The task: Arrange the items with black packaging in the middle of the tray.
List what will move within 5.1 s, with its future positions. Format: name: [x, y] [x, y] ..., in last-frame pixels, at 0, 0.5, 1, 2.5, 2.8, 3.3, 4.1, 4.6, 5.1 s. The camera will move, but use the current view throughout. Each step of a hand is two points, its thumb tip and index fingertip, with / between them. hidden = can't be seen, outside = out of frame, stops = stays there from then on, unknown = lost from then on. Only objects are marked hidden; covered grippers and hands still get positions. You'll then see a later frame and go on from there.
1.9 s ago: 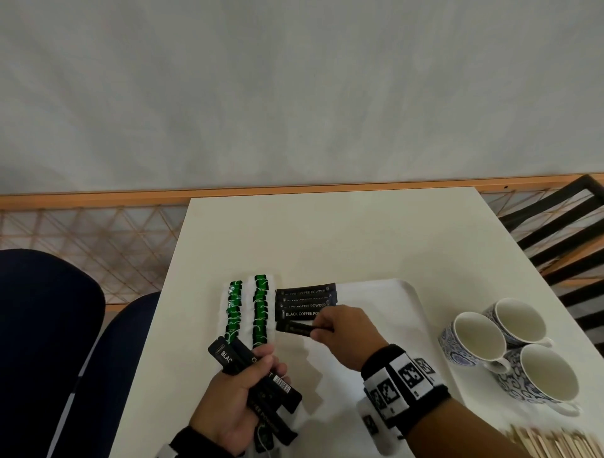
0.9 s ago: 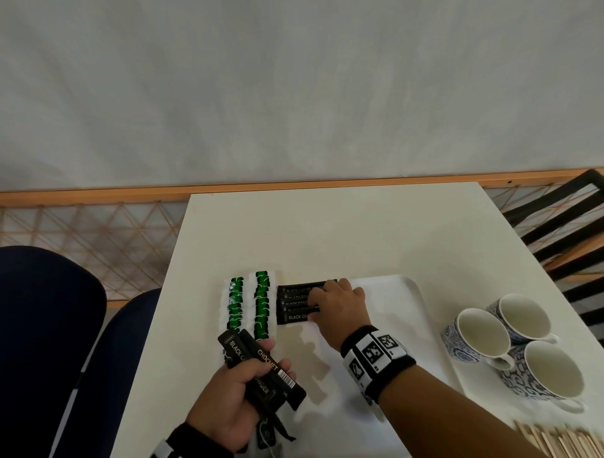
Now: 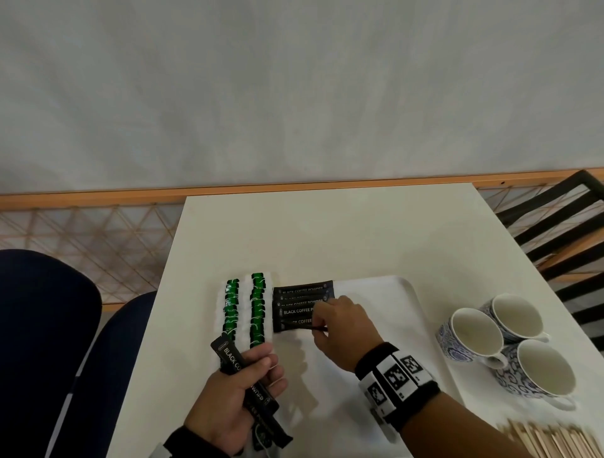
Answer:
black coffee sachet: [244, 372] [242, 374] [241, 374] [265, 358] [306, 339] [302, 334] stops
black coffee sachet: [267, 421] [265, 422] [264, 422] [271, 405] [252, 405] [252, 413] [255, 379] [278, 376] [313, 342]
left hand: [272, 366]/[277, 352] [269, 366]/[276, 353] [268, 367]/[275, 355] [278, 359]/[282, 348] [265, 350]/[265, 351] [255, 346]/[256, 349] [219, 332]/[241, 353] [261, 357]/[265, 363] [253, 357]/[256, 359]
right hand: [314, 326]/[316, 326] [315, 343]/[316, 338] [311, 326]/[308, 323] [283, 370]/[282, 358] [320, 337]/[319, 335] [311, 323]/[310, 318] [255, 406]/[264, 370] [289, 378]/[285, 370] [322, 336]/[319, 333]

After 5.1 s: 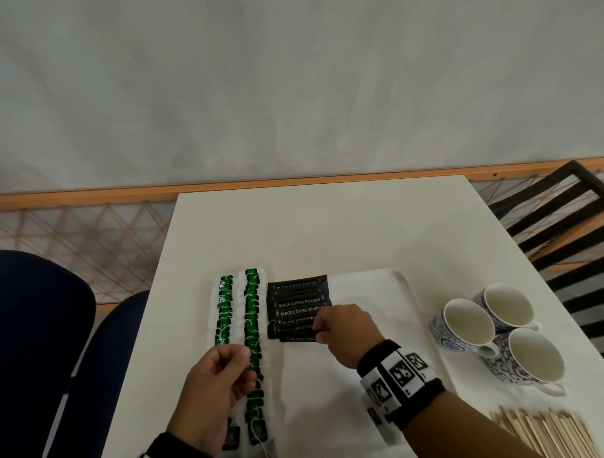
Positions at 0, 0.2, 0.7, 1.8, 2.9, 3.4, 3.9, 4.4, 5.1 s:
black coffee sachet: hidden hidden hidden hidden [245, 455] [280, 397] [305, 370] [304, 362] [300, 366]
black coffee sachet: hidden hidden hidden hidden hidden [260, 421] [249, 427] [251, 424] [258, 407]
left hand: [247, 353]/[250, 354] [245, 356]/[248, 357] [237, 361]/[240, 361] outside [263, 406]/[283, 400] [268, 407]/[274, 402] [255, 412]/[262, 409] [255, 413]/[264, 412] [264, 417]/[274, 396]
right hand: [317, 330]/[313, 328] [308, 329]/[303, 327] [309, 331]/[305, 327] outside [273, 411]/[283, 401] [307, 362]/[310, 369] [331, 341]/[323, 340] [314, 348]/[313, 334] [310, 344]/[311, 326]

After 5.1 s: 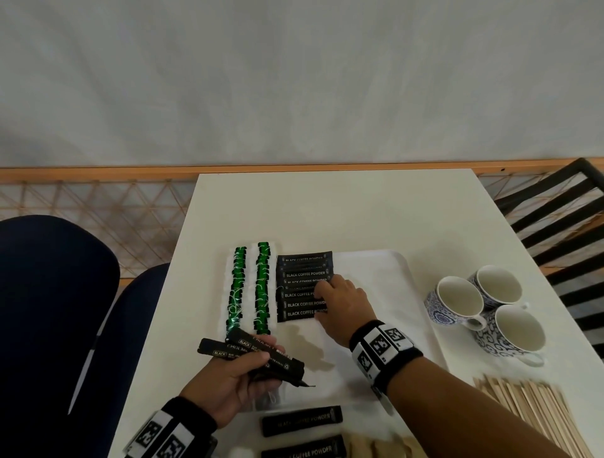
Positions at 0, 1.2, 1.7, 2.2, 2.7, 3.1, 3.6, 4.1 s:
black coffee sachet: [265, 351] [305, 324] [304, 322] stops
black coffee sachet: hidden [241, 347] [245, 347] [251, 339] [286, 339] [315, 331] [307, 328] [304, 326]
black coffee sachet: hidden hidden hidden [258, 351] [276, 362] [268, 365] [268, 365] [270, 357]
left hand: [270, 360]/[279, 345] [270, 352]/[269, 353] [266, 361]/[274, 351] [275, 348]/[284, 346] [281, 355]/[286, 354] [274, 355]/[277, 356] [273, 355]/[276, 356] [272, 361]/[277, 353]
right hand: [314, 309]/[315, 294] [316, 317]/[310, 311] [307, 312]/[308, 305] [281, 344]/[281, 336] [300, 357]/[309, 351] [337, 325]/[328, 322] [319, 316]/[316, 310] [309, 317]/[309, 315]

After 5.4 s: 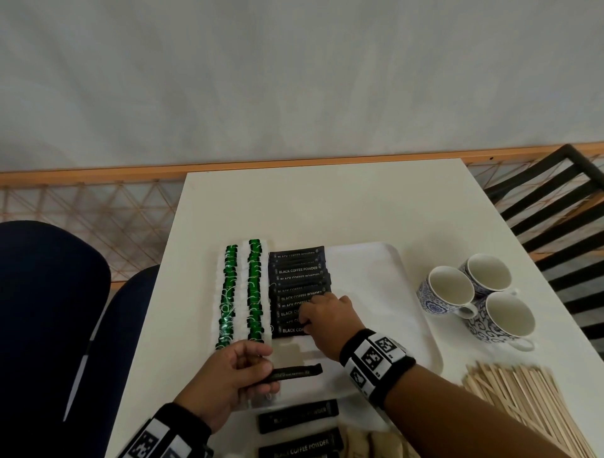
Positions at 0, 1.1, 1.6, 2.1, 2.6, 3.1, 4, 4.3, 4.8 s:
black coffee sachet: [287, 374] [312, 353] [301, 336] [298, 341] [306, 356] stops
black coffee sachet: [297, 415] [297, 415] [297, 415] [297, 415] [291, 422] [293, 437] [304, 348] [304, 343] [311, 349]
bunch of black coffee sachets: [300, 445] [300, 445] [300, 445] [300, 445] [300, 445] [300, 445] [300, 445] [300, 445] [282, 452]
left hand: [270, 372]/[272, 358] [259, 364]/[254, 359] [256, 369]/[253, 364] [243, 414]/[232, 418] outside/[262, 452] outside [269, 438]/[262, 407] [264, 434]/[263, 409] [261, 443]/[261, 439]
right hand: [304, 321]/[300, 316] [320, 351]/[321, 344] [311, 334]/[307, 327] [300, 335]/[301, 321] [327, 433]/[332, 424] [309, 433]/[311, 411] [319, 338]/[314, 333] [318, 334]/[314, 326] outside/[278, 411]

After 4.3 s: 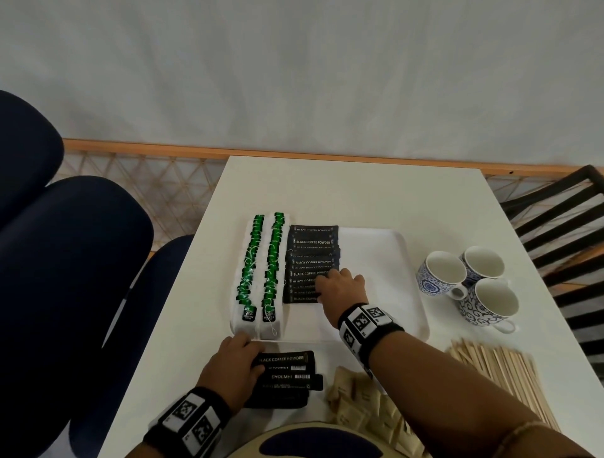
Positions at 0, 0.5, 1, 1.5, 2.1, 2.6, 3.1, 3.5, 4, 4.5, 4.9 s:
black coffee sachet: hidden hidden hidden hidden hidden hidden [294, 290] [285, 286] [312, 305] [310, 311] [308, 308]
bunch of black coffee sachets: [283, 380] [279, 386] [261, 396] [262, 390] [265, 380] [271, 320] [275, 316] [273, 315] [248, 323] stops
left hand: [267, 360]/[269, 344] [264, 366]/[264, 362] [256, 435]/[245, 358] [261, 407]/[253, 384] [267, 410]/[257, 380] [281, 313]/[293, 293] [289, 299]/[294, 311] [295, 301]/[293, 298] [259, 312]/[258, 314] [259, 316]/[260, 318] [260, 316]/[261, 319]
right hand: [322, 292]/[320, 286] [276, 372]/[281, 341] [278, 415]/[274, 353] [280, 408]/[277, 376] [290, 391]/[286, 380] [266, 325]/[269, 306] [288, 298]/[292, 306] [286, 298]/[284, 286] [339, 306]/[340, 306] [321, 313]/[326, 303] [318, 303]/[321, 293]

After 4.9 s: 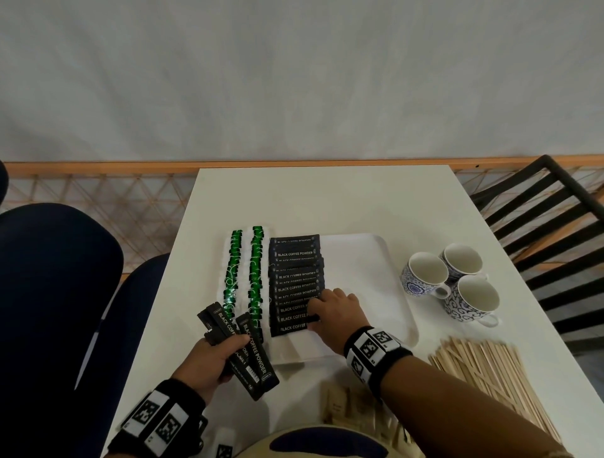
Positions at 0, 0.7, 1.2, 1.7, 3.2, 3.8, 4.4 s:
black coffee sachet: [258, 349] [276, 338] [302, 332] [295, 327] stops
black coffee sachet: hidden [252, 331] [248, 335] [253, 337] [297, 335] [292, 337] [292, 337]
black coffee sachet: hidden hidden hidden hidden [266, 359] [272, 349] [305, 315]
bunch of black coffee sachets: [236, 350] [248, 350] [242, 356] [244, 362] [236, 371] [241, 366] [235, 369]
left hand: [247, 341]/[248, 343] [266, 335]/[269, 331] [255, 332]/[263, 336] [260, 340]/[266, 340] [261, 354]/[266, 354] [266, 354]/[270, 350] [257, 348]/[258, 343]
right hand: [306, 319]/[309, 308] [277, 337]/[283, 329] [310, 323]/[305, 320] [300, 318]/[300, 313] [309, 326]/[304, 322] [289, 324]/[294, 322] [315, 330]/[322, 324]

